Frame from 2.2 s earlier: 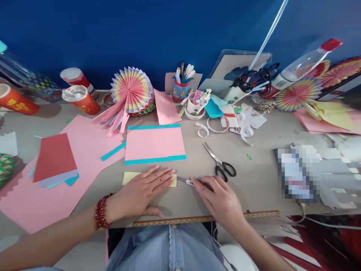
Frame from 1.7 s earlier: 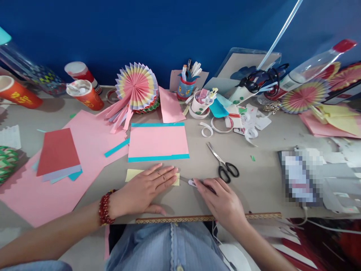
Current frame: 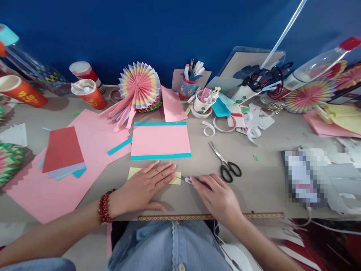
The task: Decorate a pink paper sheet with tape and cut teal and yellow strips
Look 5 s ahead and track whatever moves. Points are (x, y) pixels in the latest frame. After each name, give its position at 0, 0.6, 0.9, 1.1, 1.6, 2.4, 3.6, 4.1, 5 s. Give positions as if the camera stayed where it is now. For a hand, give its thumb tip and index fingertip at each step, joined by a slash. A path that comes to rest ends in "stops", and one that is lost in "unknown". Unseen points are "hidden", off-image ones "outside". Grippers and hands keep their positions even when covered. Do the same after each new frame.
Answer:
craft knife with white handle: (190, 181) (188, 181) (189, 183) (189, 182) (186, 182) (182, 182) (173, 181) (185, 178) (177, 177)
folded yellow paper: (155, 176) (154, 177) (155, 177) (156, 177) (155, 177) (155, 177) (156, 177) (166, 175) (166, 175)
left hand: (168, 212)/(178, 175) (168, 211)/(178, 175) (166, 210)/(175, 174) (161, 210)/(172, 174) (161, 212)/(171, 173) (154, 208)/(166, 172) (153, 210)/(165, 172) (164, 207)/(172, 169) (159, 210)/(167, 170)
right hand: (201, 185)/(192, 179) (198, 185)/(189, 179) (199, 186)/(190, 179) (198, 186)/(190, 180) (193, 185)/(186, 179) (189, 184)/(182, 178) (181, 183)/(176, 183) (197, 181)/(188, 180) (185, 180)/(180, 179)

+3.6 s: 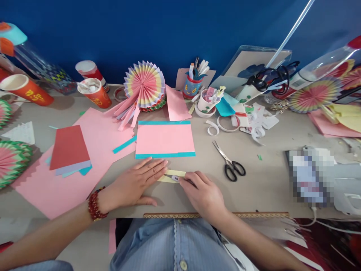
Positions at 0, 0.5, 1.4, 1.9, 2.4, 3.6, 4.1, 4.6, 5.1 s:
craft knife with white handle: (178, 179) (189, 177) (182, 176) (178, 175) (176, 176) (167, 175) stops
folded yellow paper: (161, 175) (171, 175) stops
left hand: (158, 208)/(169, 170) (169, 205)/(176, 167) (164, 208)/(172, 169) unknown
right hand: (186, 181)/(181, 181) (201, 179)/(192, 178) (190, 179)/(184, 178) (188, 179)/(183, 178) (183, 179)/(178, 178) (176, 178)/(171, 178) stops

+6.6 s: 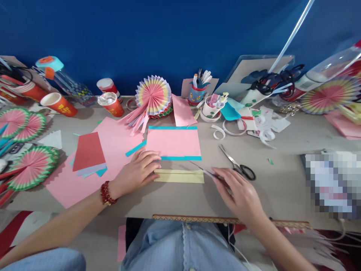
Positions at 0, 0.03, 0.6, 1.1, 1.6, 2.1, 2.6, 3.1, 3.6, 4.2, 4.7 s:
craft knife with white handle: (209, 173) (210, 173) (209, 182) (210, 184) (208, 188) (189, 210) (205, 184) (199, 184) stops
folded yellow paper: (179, 178) (179, 178) (185, 184) (193, 180) (193, 180) (175, 188) (171, 179) (163, 176) stops
narrow yellow paper strip: (179, 172) (179, 172) (179, 174) (164, 140) (169, 146) stops
left hand: (158, 175)/(160, 169) (159, 173)/(159, 170) (161, 172)/(160, 174) (153, 135)/(153, 137) (156, 150)/(158, 145) (166, 166)/(169, 152) (172, 173)/(178, 171) (171, 199)/(178, 184) (174, 214)/(185, 182) (177, 220)/(187, 183) unknown
right hand: (216, 180)/(210, 170) (218, 180)/(211, 170) (206, 179)/(201, 174) (212, 184)/(205, 184) (206, 190)/(205, 194) (188, 208)/(183, 208) (211, 186)/(207, 185) (208, 187)/(201, 182) (209, 189)/(201, 182) (214, 190)/(200, 182) (213, 191)/(199, 183)

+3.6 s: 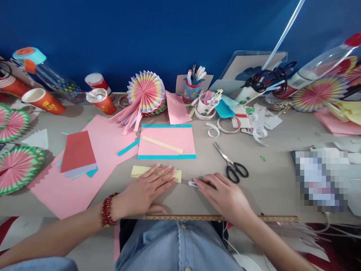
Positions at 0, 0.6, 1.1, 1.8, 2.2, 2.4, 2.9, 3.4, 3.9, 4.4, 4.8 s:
craft knife with white handle: (194, 184) (193, 184) (194, 185) (192, 187) (188, 185) (188, 186) (184, 186) (184, 186) (189, 184) stops
folded yellow paper: (156, 174) (156, 174) (156, 173) (157, 173) (156, 173) (157, 174) (156, 174) (159, 173) (165, 172) stops
right hand: (203, 187)/(195, 181) (208, 187)/(194, 181) (206, 189)/(193, 181) (204, 191)/(192, 183) (199, 191)/(189, 182) (199, 191)/(189, 182) (196, 192)/(185, 182) (194, 192)/(185, 182) (197, 187)/(190, 180) stops

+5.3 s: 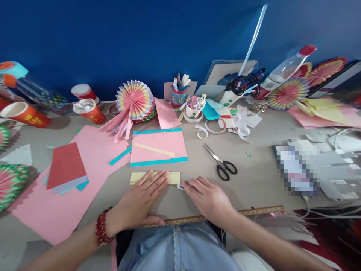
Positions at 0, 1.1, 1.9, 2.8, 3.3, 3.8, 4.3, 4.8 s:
craft knife with white handle: (182, 187) (181, 188) (176, 189) (170, 188) (170, 189) (172, 188) (178, 189) (172, 190)
folded yellow paper: (155, 178) (157, 179) (157, 179) (157, 178) (157, 179) (161, 179) (166, 180) (165, 180)
left hand: (165, 225)/(170, 180) (157, 221)/(164, 180) (156, 223)/(164, 180) (148, 221)/(157, 182) (147, 222)/(157, 182) (155, 230)/(162, 183) (152, 226)/(159, 181) (152, 226)/(160, 181)
right hand: (191, 191)/(183, 184) (189, 191)/(185, 192) (183, 192)/(179, 192) (179, 190)/(176, 192) (178, 191)/(174, 193) (180, 189)/(178, 192) (187, 190)/(183, 192) (183, 192)/(178, 192)

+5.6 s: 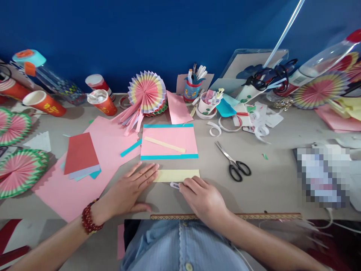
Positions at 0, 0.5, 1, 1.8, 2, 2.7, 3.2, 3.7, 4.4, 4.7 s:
craft knife with white handle: (177, 186) (176, 186) (170, 186) (170, 186) (170, 185) (169, 185) (169, 185) (169, 186) (167, 196) (202, 171)
left hand: (153, 211)/(161, 173) (152, 213)/(163, 177) (152, 216)/(162, 177) (144, 199)/(157, 178) (142, 193)/(156, 176) (140, 185)/(156, 180) (141, 186)/(156, 180) (142, 187)/(156, 180) (142, 187)/(155, 182) (150, 188)/(154, 181)
right hand: (185, 188)/(181, 189) (186, 187)/(181, 189) (178, 188)/(176, 191) (178, 187)/(176, 190) (178, 188)/(175, 190) (178, 187)/(176, 190) (178, 187)/(176, 190) (178, 189)/(176, 192) (176, 197)/(175, 201) (205, 178)/(200, 174)

